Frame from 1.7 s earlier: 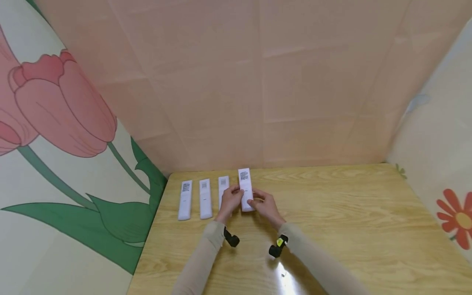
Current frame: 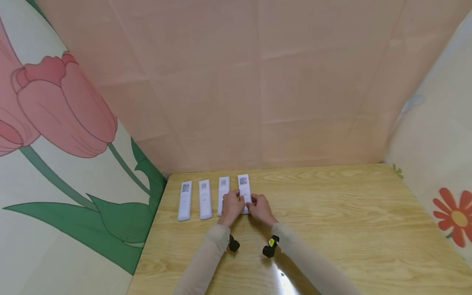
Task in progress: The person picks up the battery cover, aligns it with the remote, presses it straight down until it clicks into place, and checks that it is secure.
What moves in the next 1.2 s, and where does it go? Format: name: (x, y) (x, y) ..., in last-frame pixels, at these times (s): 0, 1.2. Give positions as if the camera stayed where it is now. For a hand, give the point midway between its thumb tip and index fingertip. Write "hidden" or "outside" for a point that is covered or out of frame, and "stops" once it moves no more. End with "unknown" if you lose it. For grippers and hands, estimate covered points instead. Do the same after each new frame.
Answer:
left hand: (251, 195) (223, 181)
right hand: (256, 201) (338, 184)

